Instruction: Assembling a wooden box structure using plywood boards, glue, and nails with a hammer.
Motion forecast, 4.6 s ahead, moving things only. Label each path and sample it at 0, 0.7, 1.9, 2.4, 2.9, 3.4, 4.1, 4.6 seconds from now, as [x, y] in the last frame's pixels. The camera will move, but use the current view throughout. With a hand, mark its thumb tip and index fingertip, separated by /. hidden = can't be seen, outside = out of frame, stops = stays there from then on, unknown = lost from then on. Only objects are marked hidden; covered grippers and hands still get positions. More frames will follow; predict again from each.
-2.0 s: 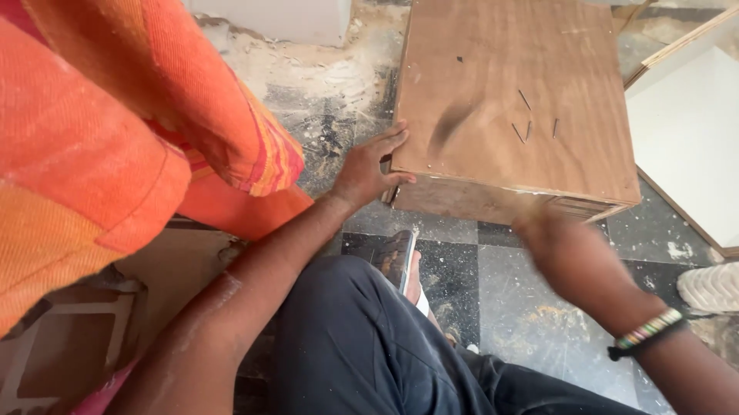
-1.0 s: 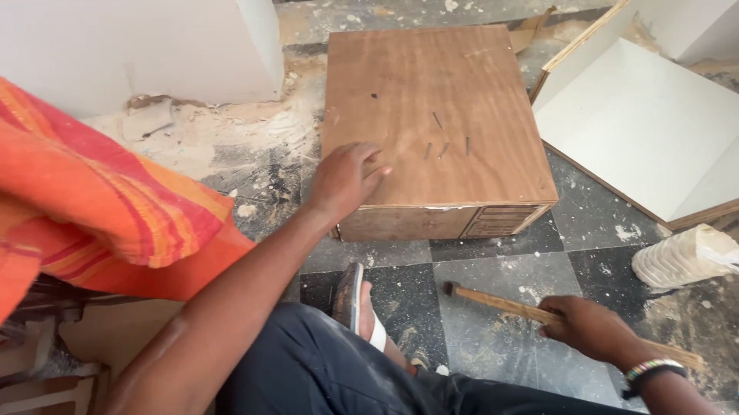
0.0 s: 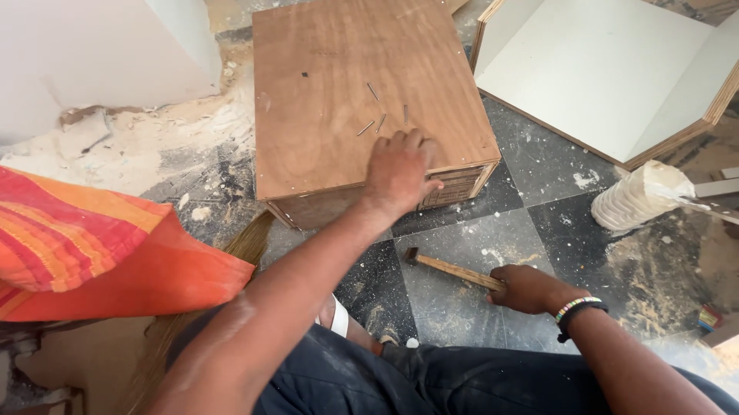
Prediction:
wooden-handled hammer: [473, 277] [469, 278] [499, 222] [439, 206] [443, 193] [444, 176] [441, 206] [471, 158]
thin metal nail: [365, 128] [366, 132] [369, 165] [366, 166] [367, 167] [364, 167] [369, 175] [369, 175]
left hand: [444, 192]/[425, 152] [367, 133]/[354, 129] [375, 173]/[371, 165] [373, 170]/[371, 167] [373, 172]/[371, 168] [372, 173]/[369, 169] [347, 168]/[336, 137] [342, 167]/[332, 134]
right hand: [489, 298]/[494, 289] [485, 300]/[493, 287] [517, 261]/[514, 265] [448, 228]/[472, 239] [450, 224]/[478, 235] [447, 216]/[475, 224] [438, 230]/[461, 239] [456, 211]/[456, 192]

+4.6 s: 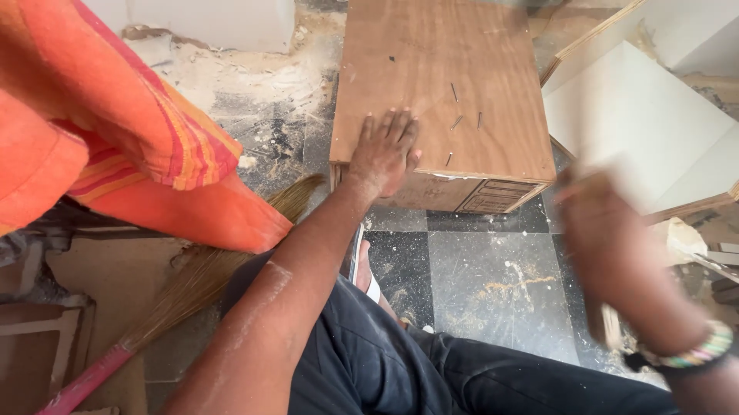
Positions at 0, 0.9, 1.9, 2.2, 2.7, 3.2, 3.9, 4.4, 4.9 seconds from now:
wooden-handled hammer: [591, 161] [597, 153] [515, 204] [692, 113] [651, 126] [589, 192] [605, 166] [575, 226] [560, 296]
left hand: [417, 148]/[413, 115] [419, 147]/[414, 115] [419, 147]/[415, 114] [418, 146]/[413, 114] [418, 149]/[413, 116] [413, 149]/[413, 119] [404, 145]/[408, 119] [415, 153]/[408, 122] [503, 139]/[478, 133]
right hand: [563, 204]/[561, 189] [549, 197]/[551, 199] [568, 207]/[569, 187] [630, 135]/[616, 134] [579, 166]/[581, 171] [576, 196]/[574, 204] [587, 203]/[594, 216] [566, 256]/[578, 271] [551, 319]/[553, 299]

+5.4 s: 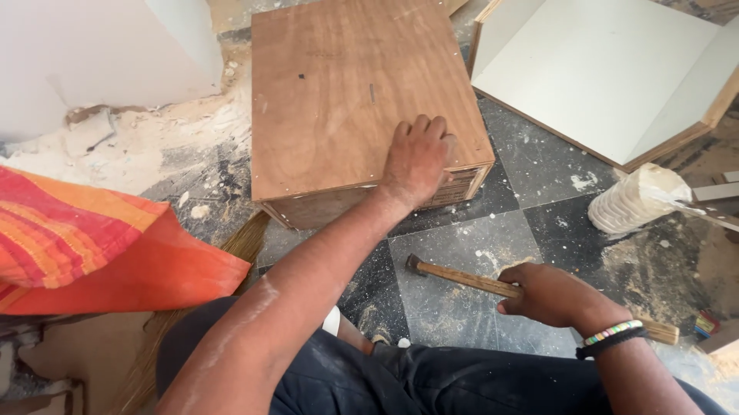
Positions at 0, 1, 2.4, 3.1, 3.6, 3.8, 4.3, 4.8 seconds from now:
wooden-handled hammer: [497, 287] [492, 291] [481, 281] [475, 272] stops
thin metal nail: hidden [373, 136] [399, 255] hidden hidden hidden hidden hidden
left hand: [451, 184]/[439, 147] [379, 140]/[369, 137] [412, 259]/[408, 257] [373, 97]/[348, 92] [444, 205]/[436, 213] [461, 265]/[453, 263] [488, 270]/[470, 240] [256, 137]/[231, 136]
right hand: [499, 308]/[502, 290] [496, 313]/[500, 295] [504, 303]/[508, 292] [430, 141]/[426, 131] [481, 191]/[472, 194] [470, 250]/[456, 253] [468, 243]/[455, 247] [509, 248]/[508, 247]

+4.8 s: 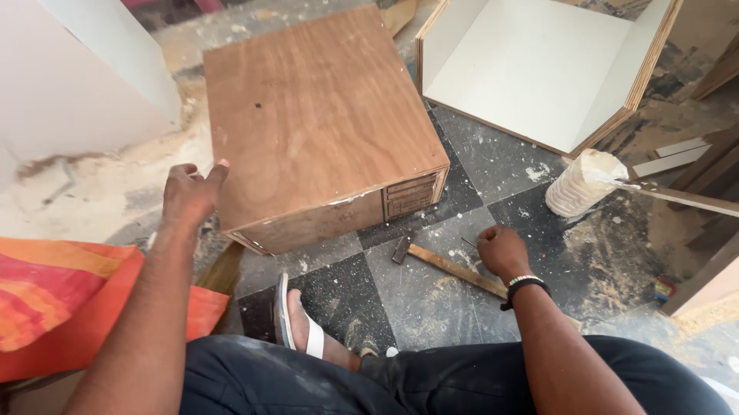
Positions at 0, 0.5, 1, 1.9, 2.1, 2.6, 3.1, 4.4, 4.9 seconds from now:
plywood box: [321, 129] [322, 117] [325, 116] [321, 113] [317, 106] [268, 102] [167, 127] [214, 134] [214, 134]
left hand: [225, 163]/[199, 165] [232, 162]/[232, 183] [230, 166]/[229, 194] [221, 191]/[230, 200] [220, 193]/[224, 199] [129, 132]/[138, 125] [272, 186]/[219, 109] [276, 170]/[240, 113] [273, 176]/[238, 123]
right hand: [483, 241]/[483, 240] [426, 204]/[434, 189] [431, 184]/[436, 172] [447, 119]/[417, 133] [449, 117]/[425, 129] [346, 89]/[335, 105] [278, 115]/[265, 96] [280, 187]/[253, 135] [412, 207]/[404, 176]

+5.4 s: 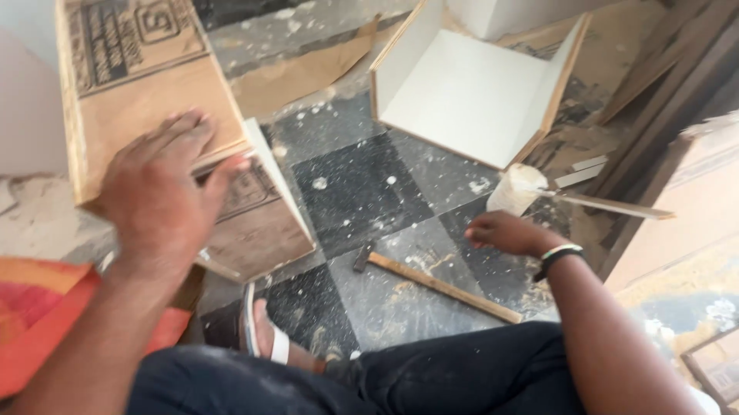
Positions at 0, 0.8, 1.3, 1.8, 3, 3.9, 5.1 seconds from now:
left hand: [247, 162]/[208, 121] [285, 167]/[232, 83] [277, 173]/[235, 91] [272, 164]/[230, 92] [276, 167]/[236, 115] [268, 183]/[229, 123] [114, 221]/[124, 222]
right hand: [469, 235]/[474, 242] [374, 235]/[370, 201] [271, 172]/[242, 138] [262, 160]/[240, 135] [271, 159]/[251, 136] [441, 300]/[445, 285] [460, 260]/[461, 252]

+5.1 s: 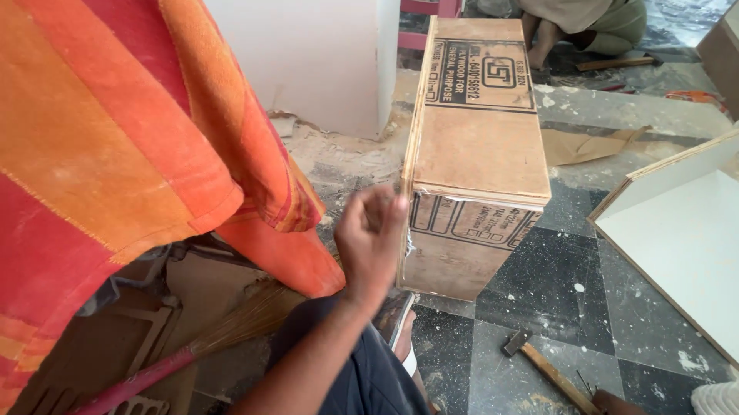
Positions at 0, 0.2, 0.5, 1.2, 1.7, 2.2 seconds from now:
wooden-handled hammer: [557, 378] [557, 378] [557, 378] outside outside outside
left hand: [405, 203]/[402, 204] [418, 188]/[413, 168] [415, 196]/[421, 179] [408, 210]/[418, 160] [507, 349]/[498, 331] [506, 378]/[505, 373]
right hand: [594, 410]/[598, 403] [598, 407]/[603, 399] outside/[595, 410] outside [647, 401]/[644, 412] [709, 406]/outside

